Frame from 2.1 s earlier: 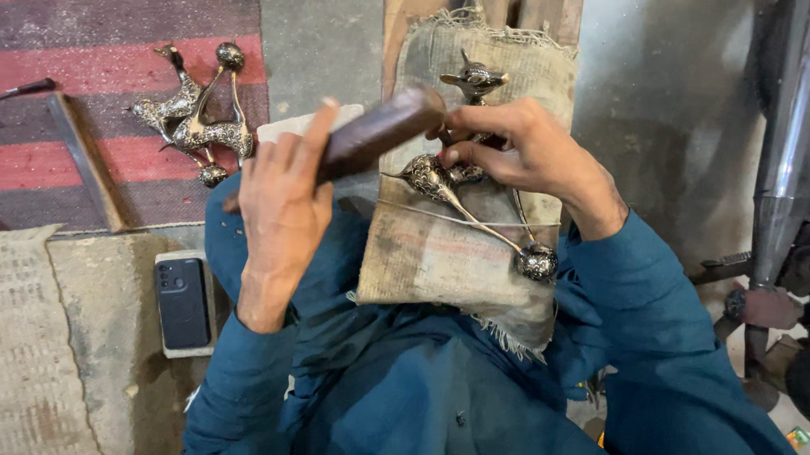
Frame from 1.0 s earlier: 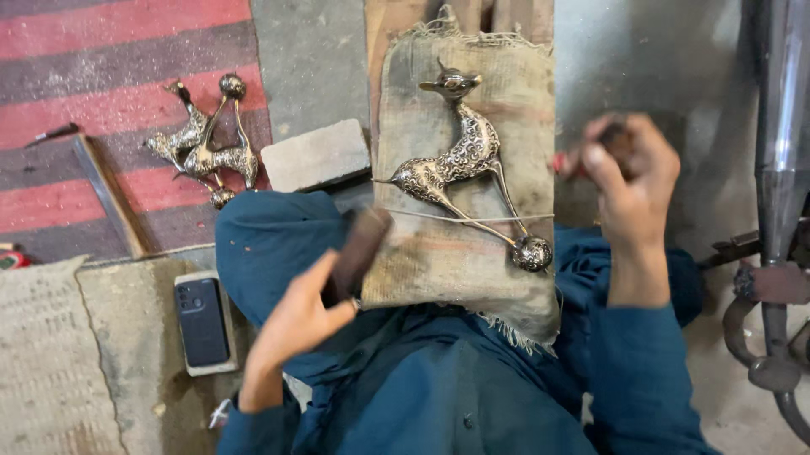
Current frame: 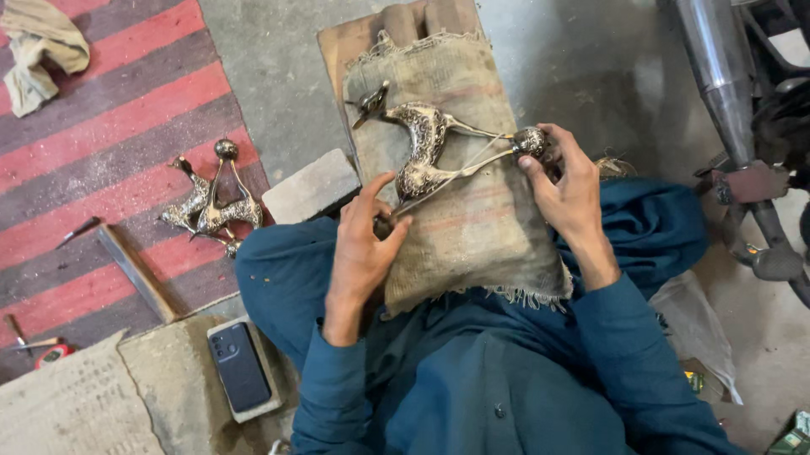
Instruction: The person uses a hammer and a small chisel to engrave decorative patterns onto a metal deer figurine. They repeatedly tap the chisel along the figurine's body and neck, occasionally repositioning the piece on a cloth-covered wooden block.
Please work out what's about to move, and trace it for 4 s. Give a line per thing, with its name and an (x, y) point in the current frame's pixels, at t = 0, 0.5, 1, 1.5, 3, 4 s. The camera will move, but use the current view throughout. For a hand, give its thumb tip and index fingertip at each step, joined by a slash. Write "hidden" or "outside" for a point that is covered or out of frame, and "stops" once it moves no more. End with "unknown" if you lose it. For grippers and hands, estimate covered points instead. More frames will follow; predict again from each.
dark wooden mallet: hidden hidden hidden hidden (348, 195) (335, 150)
small chisel with red band: (554, 169) (547, 161) (590, 159) (582, 127) (489, 167) hidden
engraved metal deer figurine: (425, 149) (427, 147) (441, 157) (463, 163) (447, 180) (447, 180)
left hand: (409, 223)/(390, 175) (403, 212)/(403, 197) (407, 198)/(402, 182) (396, 173)/(385, 160) (354, 247)/(336, 175) (338, 155)/(365, 99)
right hand: (523, 160)/(540, 128) (525, 146)/(544, 108) (561, 143)/(581, 110) (547, 113)/(558, 80) (481, 172)/(487, 147) (475, 168)/(485, 138)

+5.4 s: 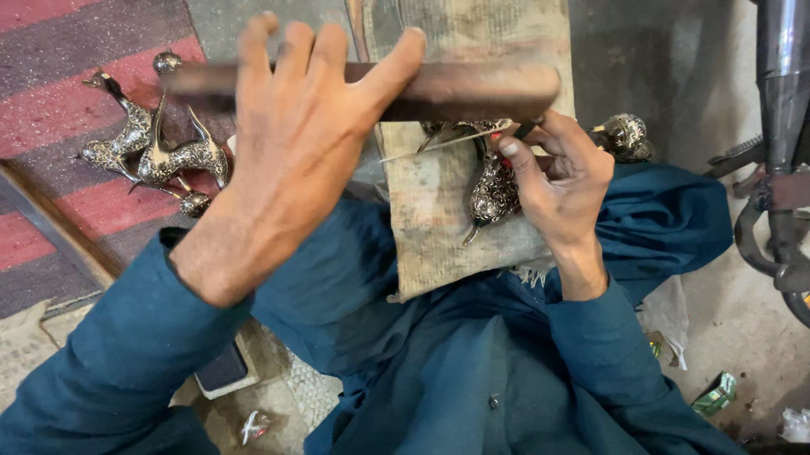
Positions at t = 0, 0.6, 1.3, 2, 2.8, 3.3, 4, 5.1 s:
dark wooden mallet: (367, 91) (370, 141) (406, 107) (416, 94) (373, 121) (379, 111) (396, 104) (369, 140)
small chisel with red band: (518, 136) (515, 133) (506, 130) (500, 133) (487, 145) (485, 144) (480, 139) (505, 146)
left hand: (344, 87)/(418, 18) (355, 195)/(357, 94) (348, 146)/(401, 51) (359, 148)/(394, 41) (354, 139)/(395, 65) (344, 128)/(397, 53) (350, 140)/(390, 53) (343, 190)/(352, 102)
right hand: (508, 139)/(523, 108) (506, 141)/(510, 109) (503, 145)/(508, 117) (498, 146)/(499, 111) (492, 152)/(494, 122) (490, 152)/(490, 124) (487, 155)/(486, 137) (498, 154)/(502, 128)

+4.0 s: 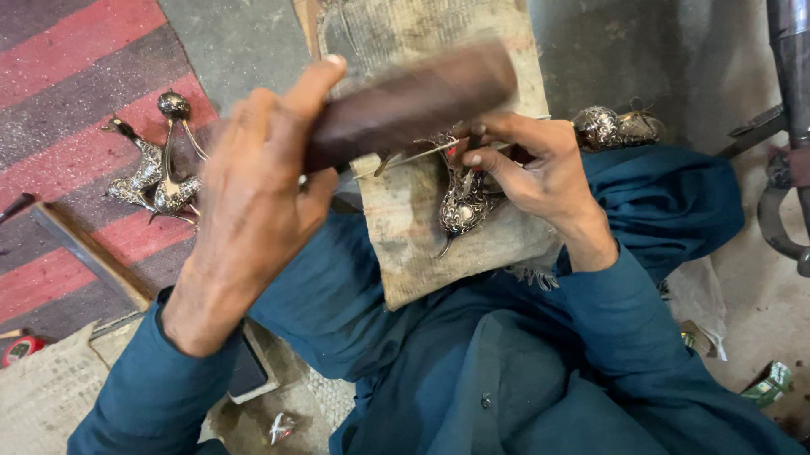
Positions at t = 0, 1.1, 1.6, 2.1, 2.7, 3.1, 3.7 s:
dark wooden mallet: (361, 123) (342, 159) (368, 127) (374, 117) (369, 123) (344, 145) (368, 136)
small chisel with red band: (463, 142) (487, 147) (487, 149) (479, 142) (485, 143) (488, 141) (492, 138)
left hand: (325, 161)/(342, 78) (325, 208)/(318, 126) (334, 172)/(347, 66) (319, 154)/(356, 66) (327, 180)/(327, 67) (311, 158)/(360, 78) (329, 191)/(344, 83)
right hand: (472, 157)/(468, 139) (481, 155)/(481, 129) (476, 156)/(480, 126) (474, 155)/(475, 129) (478, 150)/(479, 123) (473, 155)/(473, 130) (482, 146)/(485, 118)

